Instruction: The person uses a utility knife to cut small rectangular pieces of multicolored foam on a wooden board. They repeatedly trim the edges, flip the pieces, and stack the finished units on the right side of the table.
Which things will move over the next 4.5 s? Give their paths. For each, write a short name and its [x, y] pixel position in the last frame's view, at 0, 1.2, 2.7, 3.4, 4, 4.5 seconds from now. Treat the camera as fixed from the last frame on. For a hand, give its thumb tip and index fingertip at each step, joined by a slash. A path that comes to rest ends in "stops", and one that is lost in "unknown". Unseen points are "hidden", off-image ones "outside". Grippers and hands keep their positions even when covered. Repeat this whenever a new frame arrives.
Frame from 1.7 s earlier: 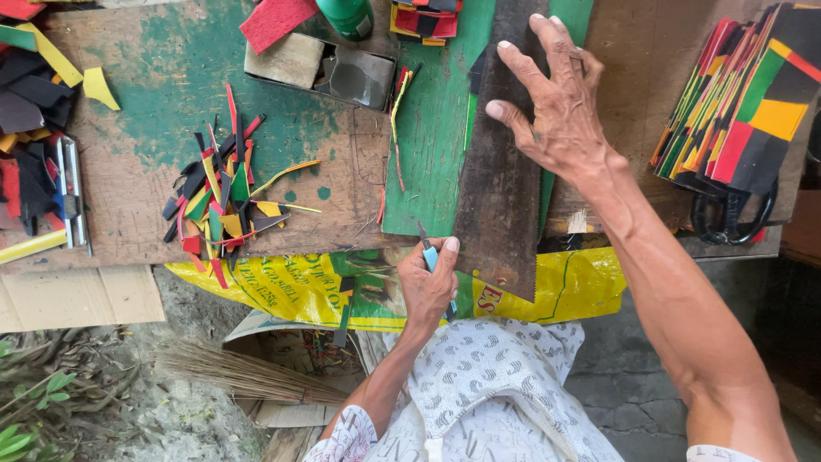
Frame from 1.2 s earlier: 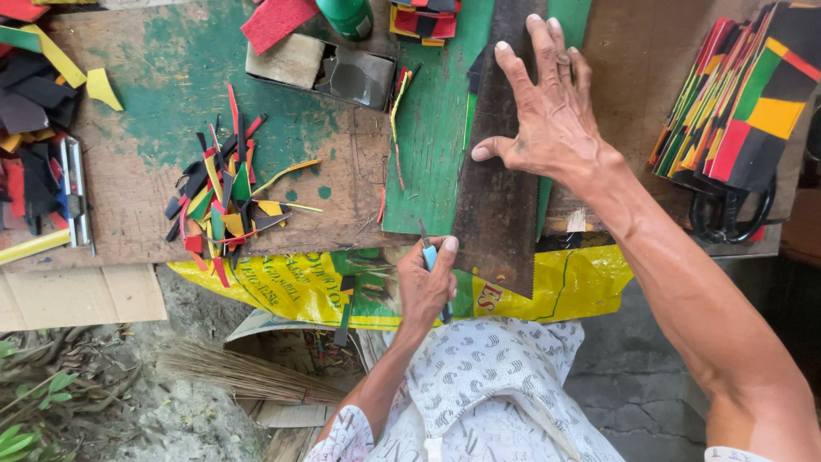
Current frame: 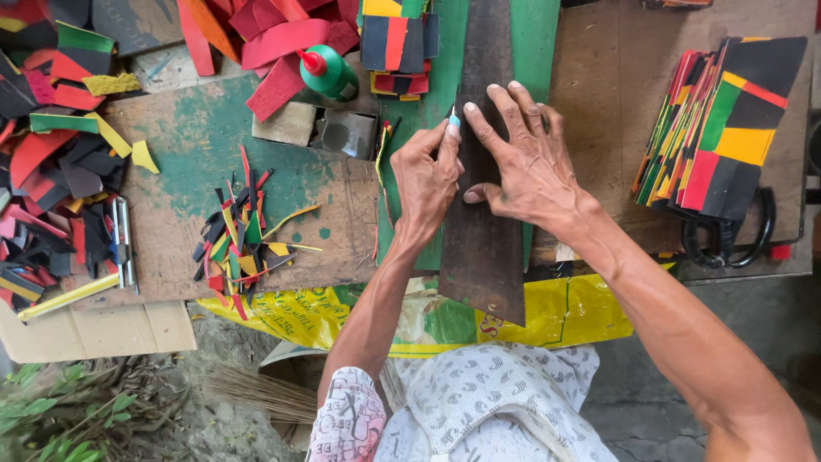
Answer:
light blue utility knife: [453, 124] [457, 131] [438, 205] [458, 126] [453, 188] [446, 244]
left hand: [456, 128]/[458, 116] [459, 132]/[459, 132] [438, 218]/[444, 205] [458, 129]/[459, 133] [455, 191]/[454, 197] [447, 254]/[449, 248]

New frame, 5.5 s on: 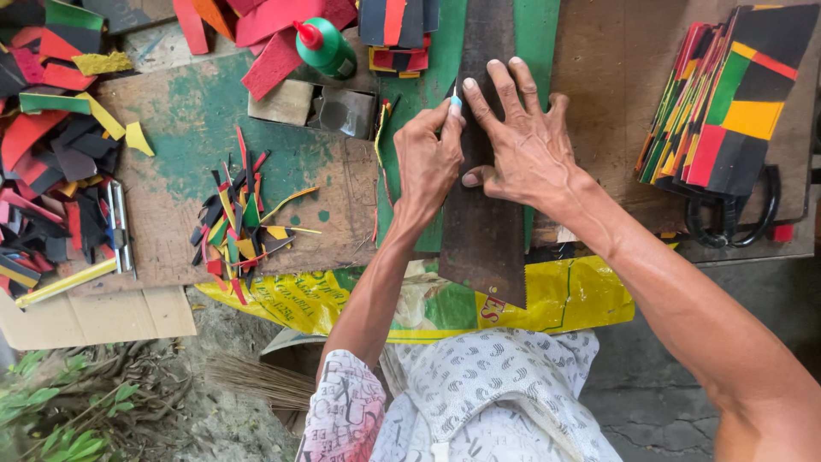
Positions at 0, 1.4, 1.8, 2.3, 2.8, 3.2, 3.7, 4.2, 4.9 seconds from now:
light blue utility knife: [454, 107] [449, 183] [450, 183] [436, 210] [449, 146] [452, 148] [452, 187] [445, 235] [441, 137]
left hand: [456, 105]/[459, 105] [450, 187]/[452, 189] [450, 192]/[452, 191] [438, 217]/[438, 202] [451, 149]/[452, 146] [452, 154]/[452, 160] [452, 197]/[452, 198] [447, 245]/[448, 235] [455, 135]/[446, 147]
right hand: [474, 184]/[471, 85] [473, 188]/[469, 89] [469, 194]/[456, 101] [468, 192]/[469, 88] [473, 192]/[467, 93] [480, 191]/[457, 98] [471, 196]/[458, 101] [472, 194]/[461, 96] [474, 189]/[483, 80]

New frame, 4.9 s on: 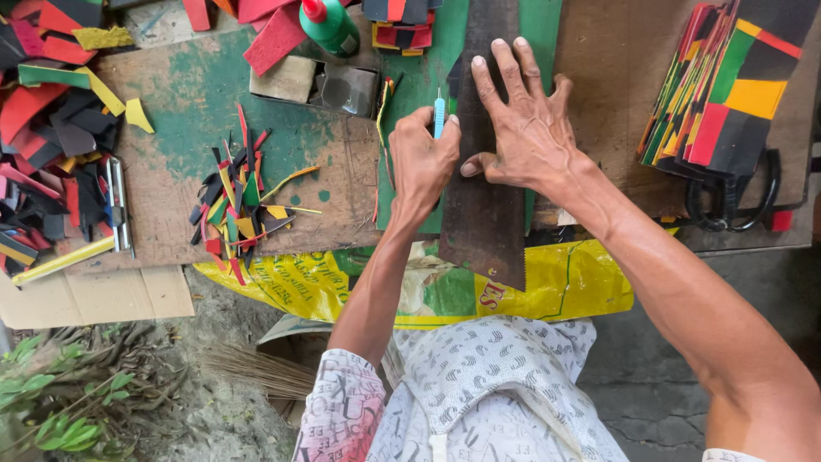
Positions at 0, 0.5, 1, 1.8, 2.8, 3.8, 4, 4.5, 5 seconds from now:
light blue utility knife: [439, 119] [441, 105] [453, 111] [454, 113] [443, 117] [447, 172] [446, 172] [450, 175] [434, 193]
left hand: [452, 117]/[444, 131] [446, 111]/[451, 115] [455, 113]/[458, 102] [454, 120]/[451, 134] [458, 113]/[443, 125] [452, 176]/[455, 165] [453, 178]/[456, 168] [452, 182]/[452, 187] [436, 201]/[437, 198]
right hand: [471, 174]/[481, 62] [469, 174]/[481, 60] [478, 170]/[479, 61] [480, 164]/[477, 59] [471, 166]/[479, 59] [472, 167]/[463, 69] stops

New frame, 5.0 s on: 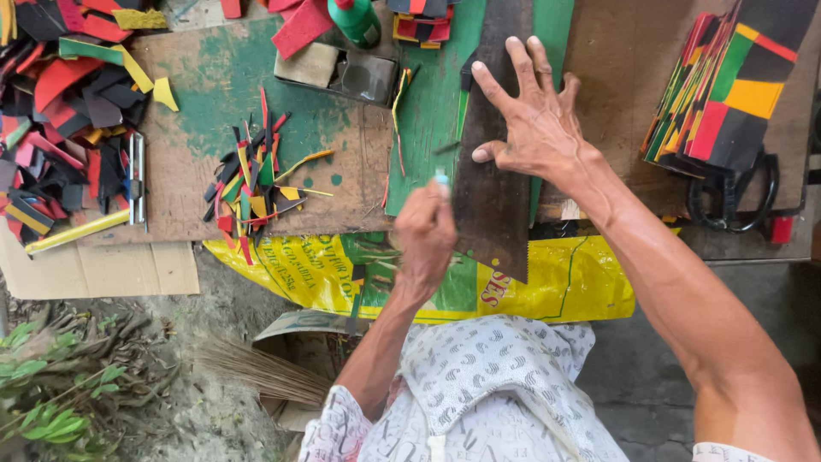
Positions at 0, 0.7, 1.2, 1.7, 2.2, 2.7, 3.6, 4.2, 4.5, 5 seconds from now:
light blue utility knife: [441, 181] [370, 193] [367, 234] [358, 229] [418, 202] [491, 155] [492, 167] [495, 159] [498, 157] [493, 153]
rusty hand saw blade: [496, 141] [490, 144] [451, 142] [432, 131] [446, 106] stops
black foam piece with orange and red triangles: hidden hidden [499, 113] [498, 134] [507, 173] [507, 183] stops
left hand: [443, 188]/[444, 187] [381, 183]/[367, 175] [382, 217]/[386, 209] [369, 206]/[374, 198] [427, 197]/[421, 177] [492, 160]/[496, 150] [493, 171]/[493, 157] [497, 162]/[497, 151] [498, 170]/[499, 156] [496, 171]/[492, 158]
right hand: [477, 160]/[476, 68] [477, 139]/[510, 49] [529, 74]/[538, 30] [522, 81]/[521, 61] [531, 128]/[533, 110] [529, 140]/[531, 123] [529, 142]/[528, 126] [523, 150]/[520, 126] [520, 144]/[523, 122] [517, 146]/[521, 126]

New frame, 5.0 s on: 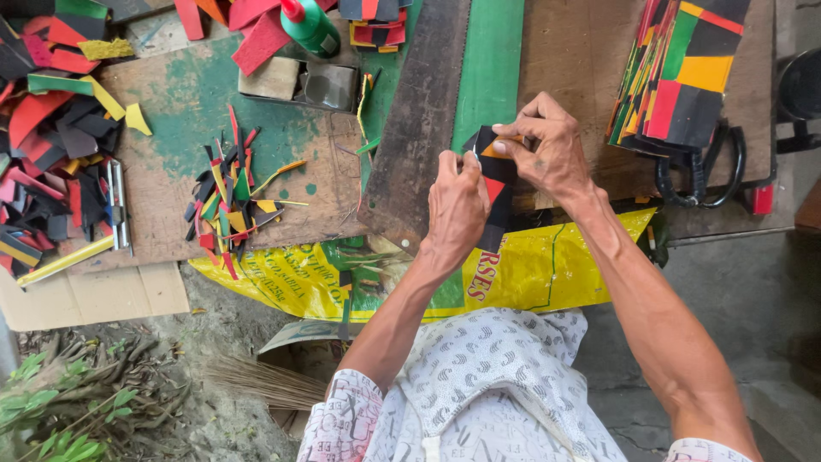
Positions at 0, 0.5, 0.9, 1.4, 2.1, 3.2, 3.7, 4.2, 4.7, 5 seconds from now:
light blue utility knife: [473, 155] [473, 153] [466, 151] [368, 160] [314, 122] [315, 118] [300, 111] [319, 131] [307, 133] [298, 120]
black foam piece with orange and red triangles: [494, 187] [494, 188] [506, 190] [707, 55] stops
patchwork foam piece with red stripe and yellow wedge: [369, 9] [369, 9] [369, 9] [369, 9] [369, 9] [369, 9] [369, 9] [369, 9] [369, 9] outside
small black foam offcut: [480, 136] [481, 137] hidden hidden [180, 113] stops
left hand: [478, 173]/[473, 160] [479, 175]/[476, 163] [477, 146]/[462, 130] [379, 155]/[372, 147] [318, 113]/[316, 104] [321, 115]/[323, 114] [307, 112]/[312, 116] [326, 123]/[322, 110] [315, 123]/[319, 115] [313, 122]/[313, 123]
right hand: [496, 147]/[499, 127] [502, 150]/[504, 131] [524, 162]/[528, 113] outside [413, 71]/[398, 47] [357, 156]/[341, 135] [368, 156]/[359, 147] [347, 130]/[338, 123] [371, 21]/outside [389, 7]/outside

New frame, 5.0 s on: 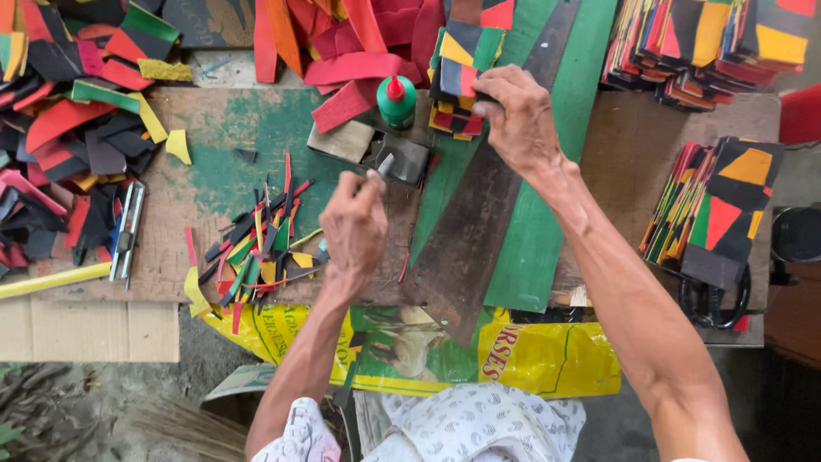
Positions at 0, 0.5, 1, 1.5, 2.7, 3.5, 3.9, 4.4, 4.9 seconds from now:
light blue utility knife: [369, 184] [385, 212] [359, 176] [372, 274] [343, 281] [329, 269] [334, 265] [382, 310] [428, 329]
rusty hand saw blade: [478, 205] [478, 205] [478, 205] [478, 205] [461, 219] [436, 215] [438, 215] [477, 239] [504, 248]
patchwork foam piece with red stripe and yellow wedge: [471, 51] [590, 68] [544, 261] [544, 261] [550, 246] [519, 232] [505, 206] [521, 228] [483, 186]
left hand: [385, 189]/[382, 188] [384, 185]/[393, 206] [366, 173]/[365, 184] [402, 264]/[378, 252] [373, 254]/[376, 257] [344, 237]/[351, 238] [350, 238]/[357, 238] [405, 287]/[408, 286] [451, 319]/[454, 315]
right hand: [482, 105]/[476, 82] [593, 98]/[640, 61] [573, 193]/[605, 152] [527, 295]/[548, 258] [530, 291]/[549, 255] [508, 286]/[523, 252] [495, 264]/[509, 228] [495, 253]/[502, 225] [530, 198]/[552, 164]

